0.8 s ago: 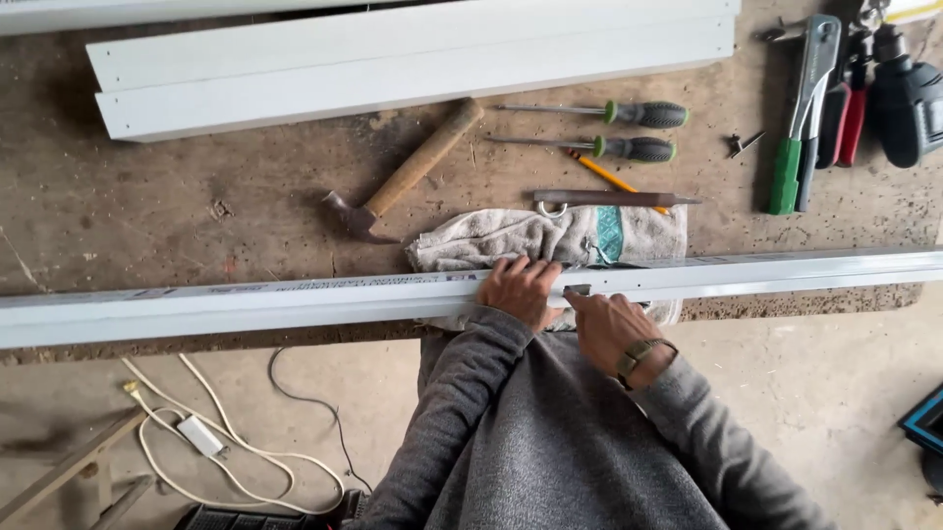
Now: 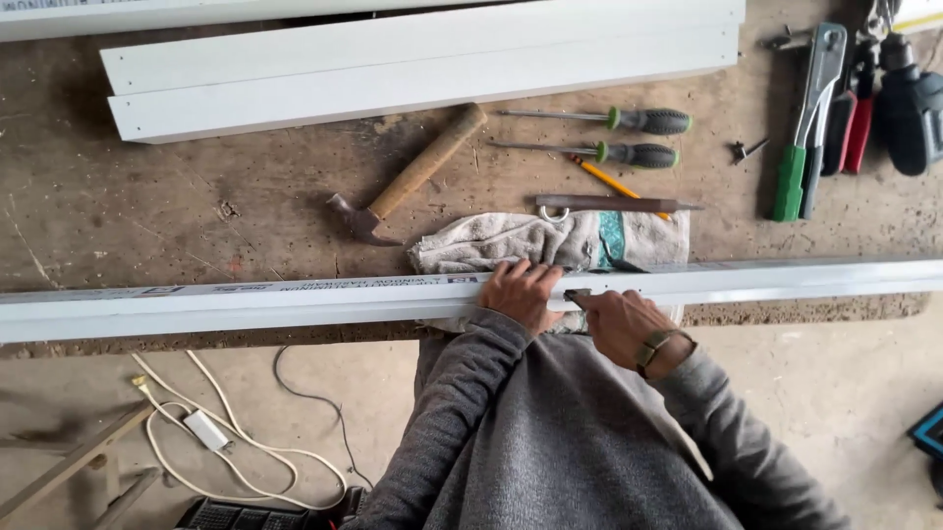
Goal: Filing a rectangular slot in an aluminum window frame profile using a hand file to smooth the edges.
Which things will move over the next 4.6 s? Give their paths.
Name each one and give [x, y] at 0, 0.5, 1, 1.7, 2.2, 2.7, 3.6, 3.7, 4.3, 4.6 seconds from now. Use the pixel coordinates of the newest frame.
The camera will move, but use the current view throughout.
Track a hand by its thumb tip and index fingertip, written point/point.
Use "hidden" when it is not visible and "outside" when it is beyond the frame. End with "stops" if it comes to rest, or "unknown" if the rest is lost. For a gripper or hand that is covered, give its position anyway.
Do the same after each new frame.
black-handled metal hand file: [585, 302] [592, 309] [629, 322] [589, 298] [584, 298] [587, 305] [592, 312] [600, 317] [608, 314] [607, 313]
right hand: [594, 317]/[574, 302] [606, 315]/[586, 300] [643, 339]/[611, 316] [600, 312]/[579, 299] [592, 301]/[576, 293] [593, 311]/[582, 306] [599, 315]/[580, 303] [603, 318]/[583, 304] [617, 324]/[592, 304] [619, 324]/[598, 304]

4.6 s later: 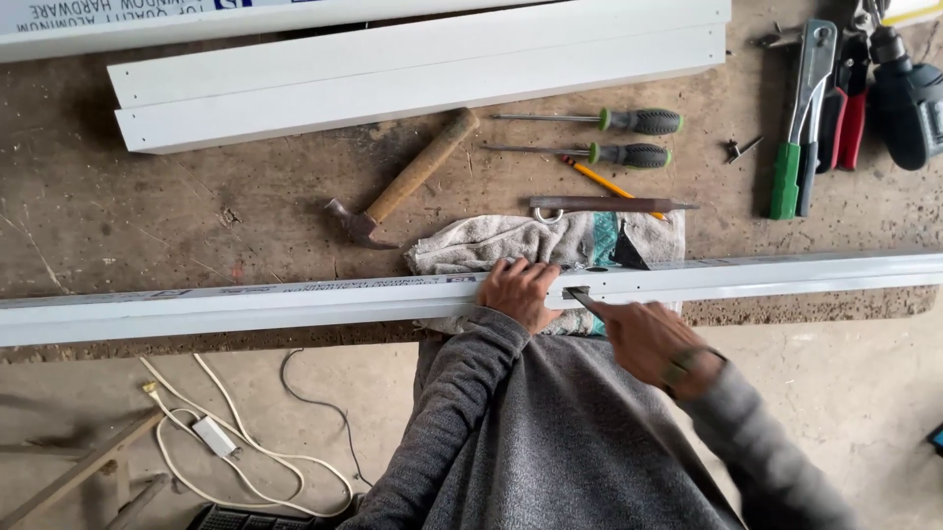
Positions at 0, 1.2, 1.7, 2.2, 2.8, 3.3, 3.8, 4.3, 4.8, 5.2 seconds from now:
black-handled metal hand file: [601, 311] [589, 297] [649, 313] [608, 316] [589, 300] [618, 319] [638, 316] [587, 296] [740, 300] [750, 294]
left hand: [562, 305]/[556, 269] [561, 303]/[554, 270] [564, 314]/[555, 265] [564, 305]/[556, 270] [561, 307]/[556, 270] [566, 308]/[559, 272] [563, 308]/[555, 266] [565, 306]/[557, 268] [572, 312]/[553, 264] [592, 308]/[556, 263]
right hand: [613, 321]/[593, 302] [599, 307]/[579, 298] [672, 327]/[633, 306] [609, 322]/[589, 305] [603, 316]/[583, 298] [618, 316]/[599, 304] [655, 319]/[621, 304] [596, 305]/[581, 294] [744, 330]/[726, 276] [759, 315]/[736, 271]

